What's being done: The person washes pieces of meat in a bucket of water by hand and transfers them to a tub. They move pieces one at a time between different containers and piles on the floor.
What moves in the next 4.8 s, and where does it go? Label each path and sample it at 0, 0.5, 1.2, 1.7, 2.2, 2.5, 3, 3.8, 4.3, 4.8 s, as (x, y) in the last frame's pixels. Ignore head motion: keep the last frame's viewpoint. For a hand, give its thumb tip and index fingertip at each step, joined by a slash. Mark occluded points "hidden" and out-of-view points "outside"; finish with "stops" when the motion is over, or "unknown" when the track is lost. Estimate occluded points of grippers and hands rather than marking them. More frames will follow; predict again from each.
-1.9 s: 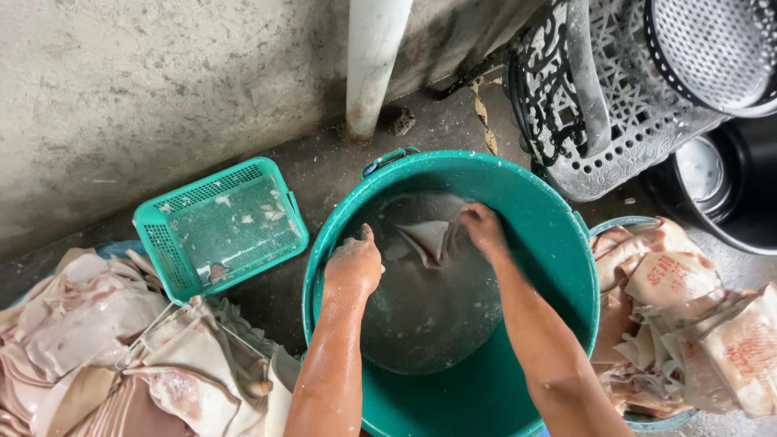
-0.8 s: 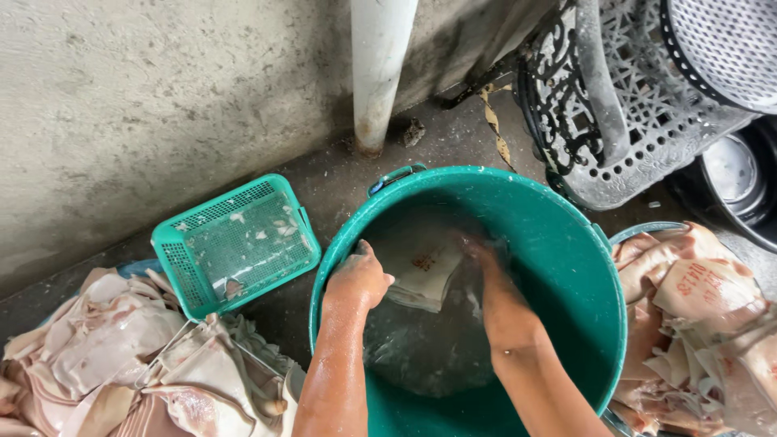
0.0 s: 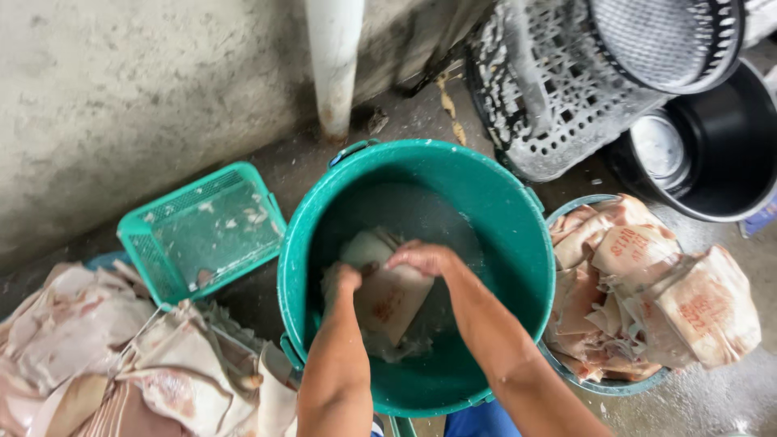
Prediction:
stack of pale pork skin sheets with small red stamp: (388, 295) (382, 285) (377, 288) (367, 288) (376, 291) (375, 295) (372, 296) (369, 309) hidden hidden
left hand: (359, 269)/(342, 271) (365, 282)/(358, 269) (389, 290)/(389, 273) (389, 323)/(391, 319) (358, 264)/(353, 266) (357, 267)/(353, 270) (358, 264)/(354, 268) (355, 268)/(351, 273) (356, 259)/(350, 263) (364, 271)/(357, 275)
right hand: (390, 264)/(389, 263) (379, 293)/(387, 284) (396, 258)/(405, 241) (388, 275)/(393, 244) (385, 277)/(386, 272) (391, 288)/(380, 280) (398, 294)/(392, 289) (353, 300)/(358, 298) (344, 324)/(347, 320) (337, 317)/(340, 311)

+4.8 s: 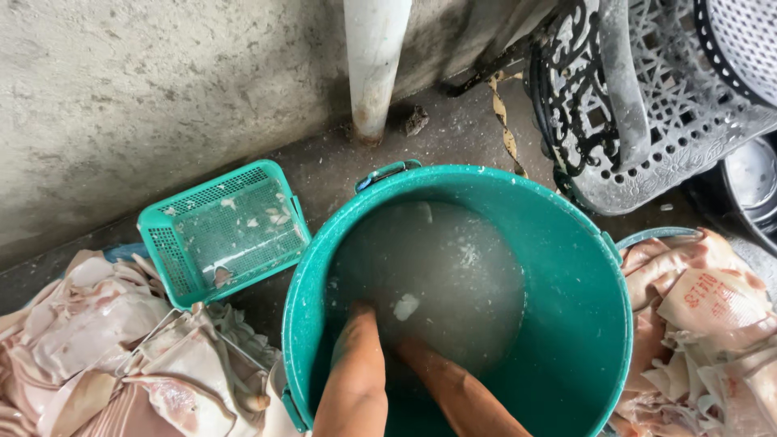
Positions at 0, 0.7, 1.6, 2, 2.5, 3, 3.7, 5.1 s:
stack of pale pork skin sheets with small red stamp: hidden (455, 333) (417, 307) (436, 328) (425, 343) (442, 336) (401, 302) (405, 345)
left hand: (389, 289)/(382, 291) (409, 283)/(402, 284) (388, 295)/(380, 298) (391, 299)/(383, 301) (398, 301)/(389, 304) (422, 330)/(408, 323) (372, 278)/(374, 283) (403, 320)/(405, 319)
right hand: (357, 347)/(361, 337) (412, 341)/(414, 326) (439, 278)/(462, 262) (461, 282)/(461, 282) (433, 294)/(402, 311) (458, 267)/(433, 261) (424, 278)/(416, 271) (418, 303)/(406, 308)

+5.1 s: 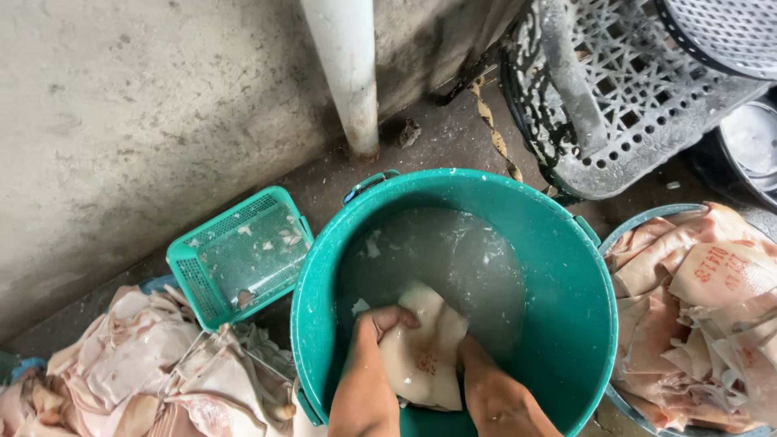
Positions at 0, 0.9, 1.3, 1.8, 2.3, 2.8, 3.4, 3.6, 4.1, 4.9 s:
stack of pale pork skin sheets with small red stamp: (425, 347) (442, 324) (456, 284) (439, 338) (455, 277) (481, 372) (462, 385) (460, 380) stops
left hand: (420, 323)/(423, 322) (415, 342)/(407, 338) (424, 308)/(417, 300) (410, 333)/(401, 331) (430, 302)/(413, 272) (442, 402)/(434, 382) (425, 423)/(410, 414) (421, 420)/(403, 420) (420, 415)/(403, 414) (420, 408)/(403, 403)
right hand: (433, 305)/(424, 312) (452, 295)/(432, 306) (493, 248)/(459, 261) (476, 295)/(450, 313) (501, 305)/(493, 257) (544, 405)/(538, 380) (524, 408)/(525, 378) (519, 405)/(523, 370) (518, 401)/(525, 377) (522, 399)/(526, 376)

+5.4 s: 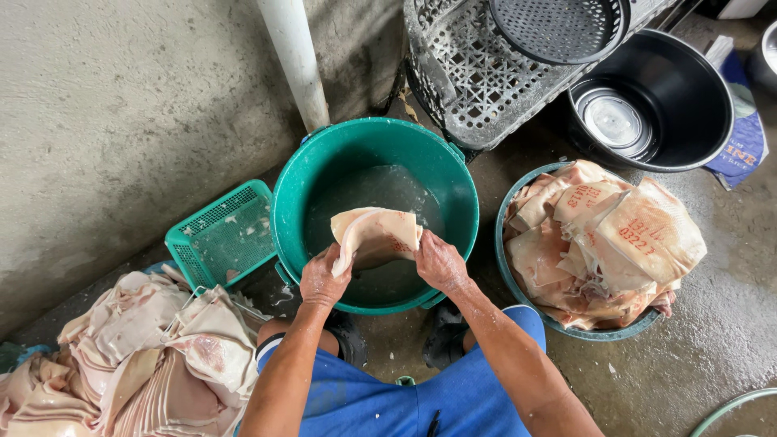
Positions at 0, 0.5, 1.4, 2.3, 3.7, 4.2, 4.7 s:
stack of pale pork skin sheets with small red stamp: (375, 233) (376, 233) (375, 233) (387, 199) (535, 258) (532, 259) (549, 256)
left hand: (352, 253)/(341, 252) (351, 253)/(341, 251) (351, 253)/(341, 253) (361, 227)/(357, 218) (535, 231)/(531, 225) (538, 249)/(538, 235) (539, 202)/(542, 184)
right hand: (417, 247)/(420, 234) (417, 247)/(419, 234) (417, 249)/(420, 238) (438, 223)/(442, 205) (532, 285)/(546, 286) (529, 282)/(547, 272) (549, 220)/(563, 205)

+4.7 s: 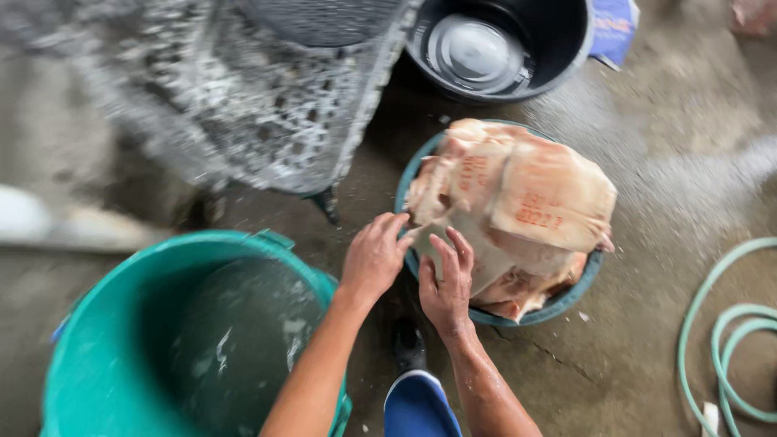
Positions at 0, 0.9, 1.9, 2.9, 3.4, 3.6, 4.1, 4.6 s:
stack of tan pork skin sheets with red numbers: hidden hidden (291, 356) (260, 349) (252, 366) (258, 398) (267, 426) (244, 428)
left hand: (407, 243)/(401, 218) (190, 384)/(182, 375) (195, 383)/(182, 374) (216, 357)/(213, 338) (203, 365)/(205, 346) (227, 426)/(226, 387) (247, 420)/(237, 390) (222, 430)/(224, 392)
right hand: (427, 262)/(434, 240) (315, 328)/(337, 310) (278, 329)/(288, 312) (271, 301)/(285, 291) (279, 311)/(286, 311) (277, 324)/(290, 330) (284, 377)/(283, 384) (288, 394)/(271, 400)

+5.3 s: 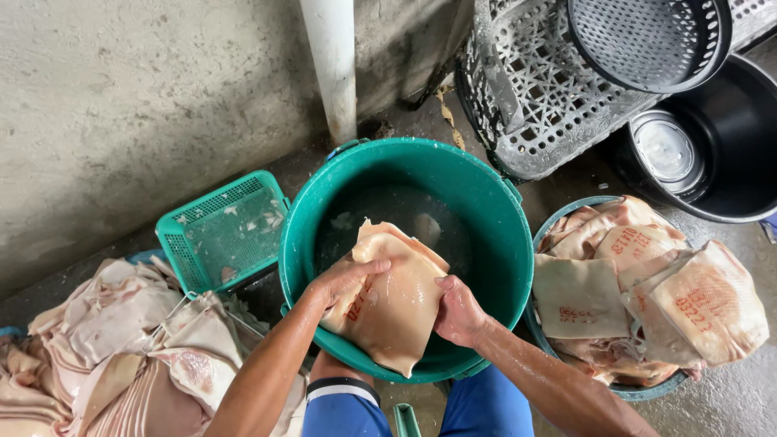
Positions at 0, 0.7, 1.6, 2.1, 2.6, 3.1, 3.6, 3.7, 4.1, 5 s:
stack of tan pork skin sheets with red numbers: (388, 295) (380, 294) (384, 282) (402, 288) (393, 286) (395, 292) (404, 296) (408, 297) (403, 268) (386, 234)
pink pork skin piece: (426, 228) (426, 228) (426, 228) (407, 296) (421, 302) (424, 290) (442, 292) (449, 295) (465, 268) (418, 282)
left hand: (390, 265)/(393, 255) (374, 240)/(386, 244) (360, 257)/(358, 252) (385, 270)/(391, 256) (417, 275)/(420, 262) (409, 271)/(405, 261) (412, 256)/(404, 247) (418, 254)/(406, 247) (410, 229)/(399, 223) (396, 252)/(388, 218)
right hand: (437, 280)/(407, 277) (406, 269)/(381, 282) (357, 304)/(352, 296) (396, 326)/(390, 319) (388, 326)/(378, 314) (408, 323)/(398, 320) (450, 323)/(430, 319) (464, 325)/(438, 321) (463, 310)/(446, 305) (415, 237)/(422, 235)

